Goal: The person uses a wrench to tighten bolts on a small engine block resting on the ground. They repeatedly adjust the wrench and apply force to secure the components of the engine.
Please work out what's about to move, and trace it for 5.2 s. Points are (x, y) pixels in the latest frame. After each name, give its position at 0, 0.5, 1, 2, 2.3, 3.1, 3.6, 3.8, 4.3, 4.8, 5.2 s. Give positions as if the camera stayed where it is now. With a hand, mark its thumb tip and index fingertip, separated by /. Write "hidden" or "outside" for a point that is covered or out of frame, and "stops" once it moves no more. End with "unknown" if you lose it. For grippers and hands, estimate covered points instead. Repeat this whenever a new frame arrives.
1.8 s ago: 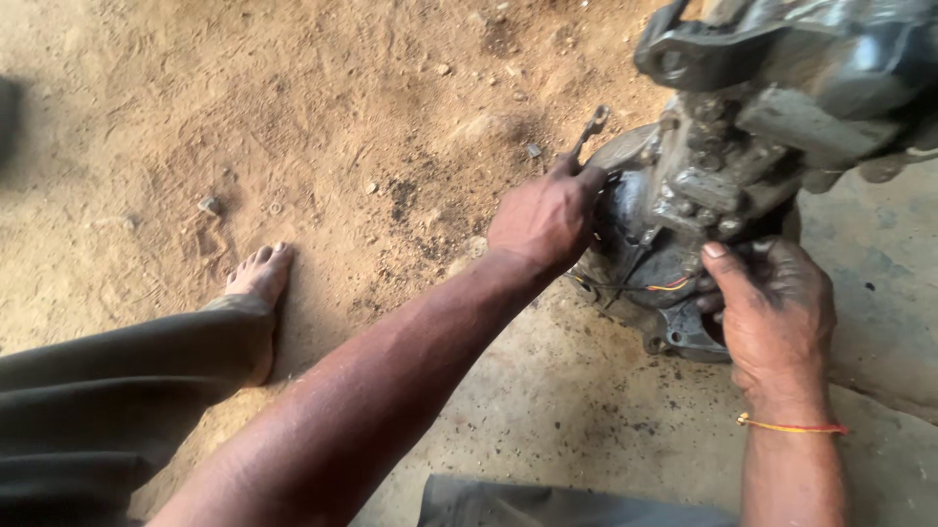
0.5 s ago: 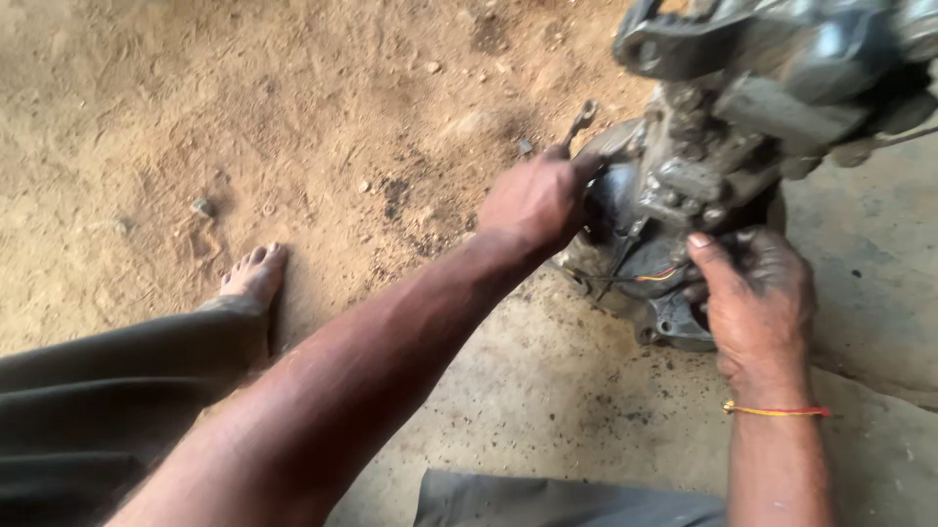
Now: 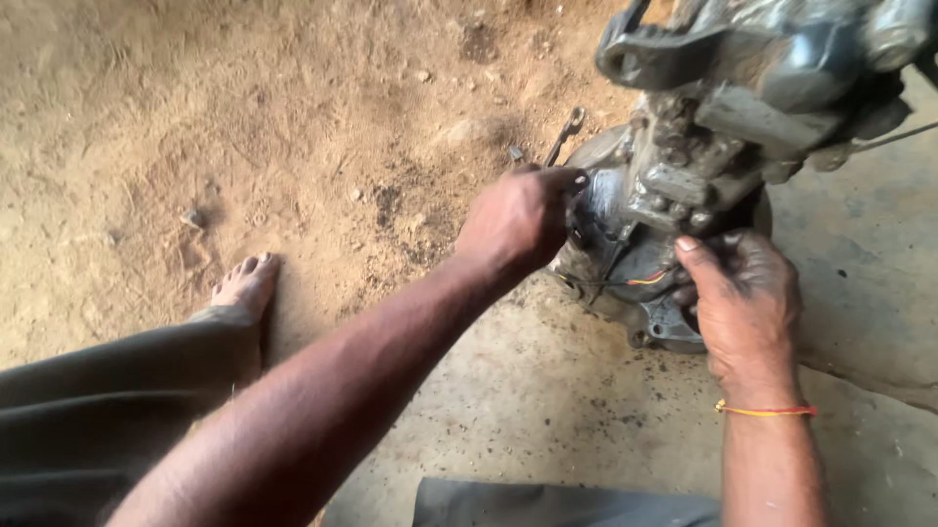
flat metal blade tool: (575, 184) hidden hidden (600, 164) (585, 156) (551, 138) (520, 273) (519, 307) (516, 313) (558, 286) (549, 247)
left hand: (577, 198)/(586, 207) (567, 175)/(559, 194) (597, 172)/(606, 179) (589, 171)/(596, 162) (588, 170)/(587, 173) (551, 148)/(545, 132) (521, 252)/(521, 260) (522, 264)/(520, 266) (495, 230)/(500, 241) (571, 272)/(552, 252) (551, 214)/(556, 207)
right hand: (684, 244)/(694, 252) (685, 242)/(692, 248) (685, 243)/(693, 247) (689, 243)/(691, 244) (681, 243)/(686, 249) (688, 243)/(694, 251) (523, 297)/(520, 283) (513, 310)/(501, 315) (509, 318)/(498, 327) (540, 309)/(550, 297) (524, 312)/(511, 326)

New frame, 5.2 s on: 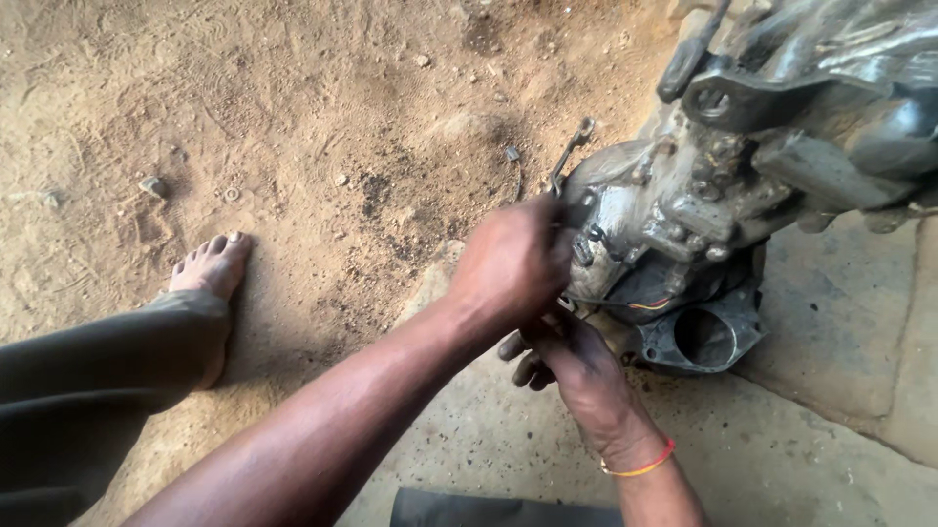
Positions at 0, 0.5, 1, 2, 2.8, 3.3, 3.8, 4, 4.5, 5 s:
flat metal blade tool: (563, 256) (621, 214) (622, 236) hidden hidden (581, 252) (591, 243) (590, 259) (553, 161) (618, 201)
left hand: (570, 222)/(572, 213) (618, 236)/(620, 227) (601, 257)/(611, 244) (565, 305)/(568, 305) (591, 281)/(611, 278) (592, 259)/(588, 244) (604, 250)/(607, 229) (610, 278)/(591, 244) (603, 163)/(580, 159) (630, 204)/(606, 188)
right hand: (532, 323)/(513, 334) (433, 436)/(444, 392) (459, 406)/(457, 374) (450, 426)/(473, 338) (458, 391)/(471, 318) (555, 335)/(555, 326) (555, 297)/(560, 293) (604, 279)/(606, 299) (499, 342)/(519, 295) (489, 345)/(513, 337)

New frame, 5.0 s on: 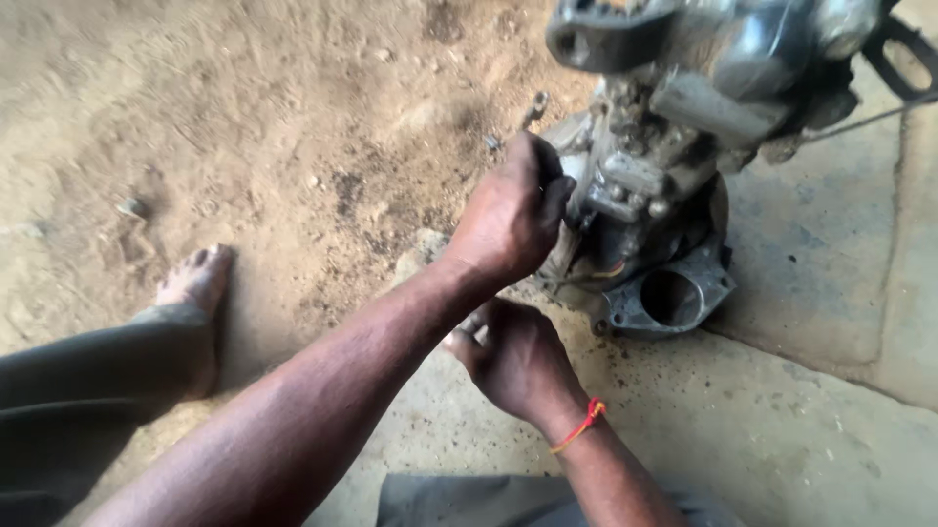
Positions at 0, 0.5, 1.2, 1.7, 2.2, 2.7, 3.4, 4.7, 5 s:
flat metal blade tool: (557, 183) (564, 182) (500, 171) (512, 131) (502, 142) (514, 127) (501, 160) (478, 300) (498, 341)
left hand: (568, 185)/(544, 173) (577, 172)/(554, 167) (538, 160)/(527, 175) (550, 147)/(538, 164) (546, 138)/(539, 153) (550, 135)/(531, 152) (534, 151)/(533, 172) (479, 270)/(497, 249) (499, 327)/(519, 263)
right hand: (451, 333)/(476, 324) (445, 350)/(455, 326) (444, 351)/(456, 320) (445, 352)/(451, 320) (446, 356)/(453, 325) (446, 357)/(451, 324) (445, 356)/(457, 325) (479, 350)/(491, 345) (516, 273)/(486, 259)

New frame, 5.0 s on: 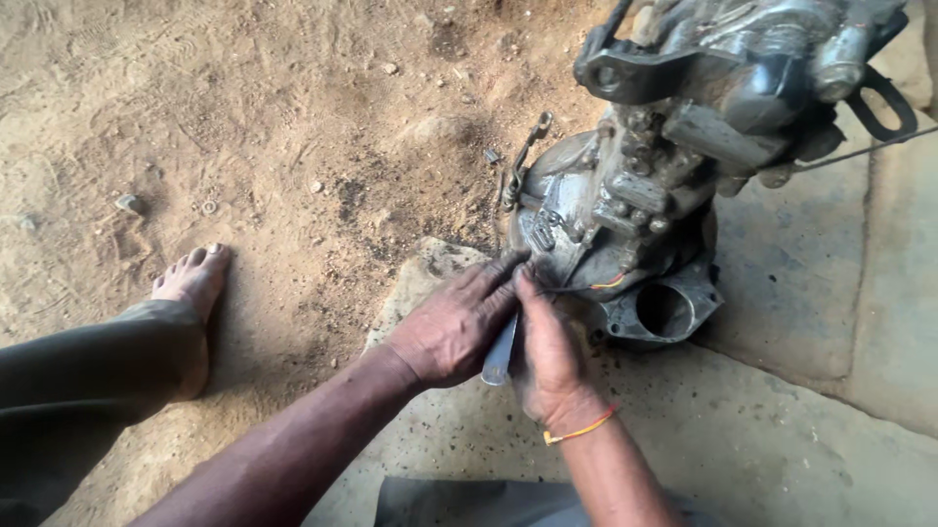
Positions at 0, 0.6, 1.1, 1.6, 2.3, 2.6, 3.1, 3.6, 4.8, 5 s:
flat metal blade tool: (504, 340) (549, 309) (563, 273) (569, 274) (571, 266) (572, 266) (574, 268) (576, 263) (569, 280) (568, 273)
left hand: (506, 327)/(528, 267) (474, 317)/(495, 246) (540, 253)/(547, 207) (488, 335)/(489, 281) (491, 356)/(488, 301) (492, 359)/(491, 305) (491, 358)/(486, 302) (494, 354)/(490, 298) (483, 354)/(480, 299) (482, 355)/(482, 303)
right hand: (526, 275)/(496, 261) (555, 280)/(531, 275) (568, 267)/(543, 270) (584, 262)/(552, 268) (591, 254)/(559, 264) (580, 263)/(572, 277) (581, 267)/(560, 274) (582, 264)/(565, 267) (570, 276)/(547, 277) (566, 275)/(549, 282)

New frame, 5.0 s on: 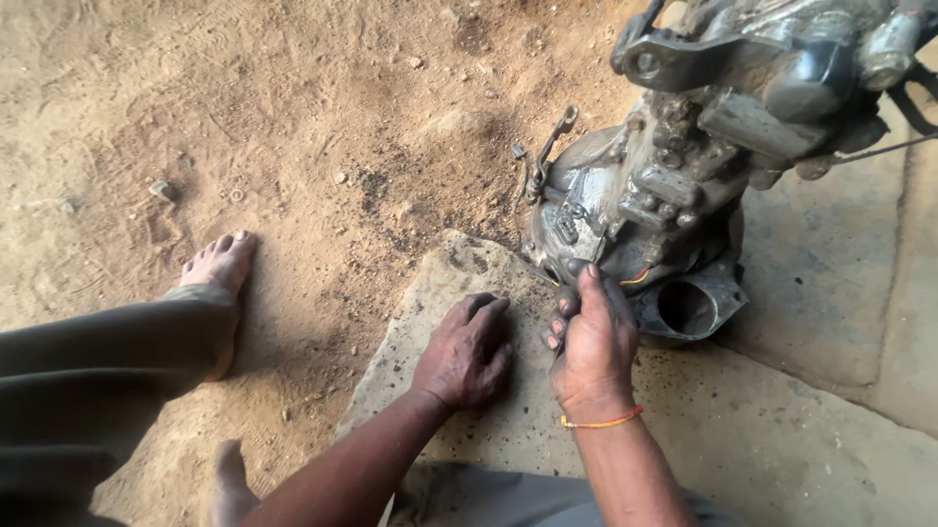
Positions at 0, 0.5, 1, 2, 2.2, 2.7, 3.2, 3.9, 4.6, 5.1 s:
flat metal blade tool: (592, 266) (591, 266) (562, 286) (551, 304) (559, 298) (562, 302) (555, 290) (556, 251) (554, 239) (554, 212)
left hand: (503, 348)/(503, 296) (501, 349)/(501, 298) (505, 349)/(505, 297) (505, 343)/(502, 294) (505, 345)/(503, 295) (503, 345)/(503, 295) (498, 287)/(497, 279) (531, 269)/(536, 243) (536, 250)/(538, 221) (536, 206)/(546, 182)
right hand: (589, 268)/(572, 275) (593, 270)/(566, 269) (572, 269)/(541, 304) (566, 259)/(551, 256) (576, 245)/(560, 252) (571, 253)/(551, 262) (570, 248)/(545, 255) (563, 256)/(552, 251) (566, 263)/(558, 245) (570, 256)/(560, 240)

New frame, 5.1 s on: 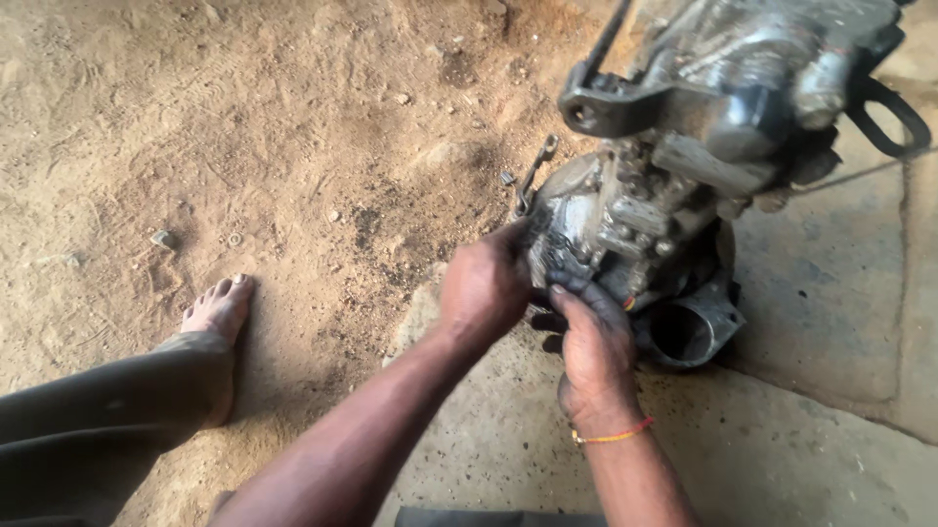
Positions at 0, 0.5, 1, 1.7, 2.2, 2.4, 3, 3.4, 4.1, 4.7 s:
flat metal blade tool: (539, 246) (546, 235) (555, 222) (507, 143) (539, 136) (554, 159) (532, 205) (530, 225) (519, 226) (536, 245)
left hand: (519, 242)/(530, 217) (536, 240)/(537, 215) (554, 226)/(555, 196) (506, 172)/(507, 169) (554, 147)/(545, 132) (559, 168)/(558, 161) (542, 211)/(550, 189) (558, 225)/(566, 207) (546, 232)/(555, 219) (562, 244)/(564, 231)
right hand: (559, 289)/(549, 273) (563, 281)/(551, 268) (575, 285)/(557, 272) (549, 288)/(536, 282) (537, 298)/(526, 293) (536, 297)/(522, 292) (532, 289)/(517, 280) (514, 301)/(502, 298) (513, 296)/(505, 296) (549, 295)/(525, 276)

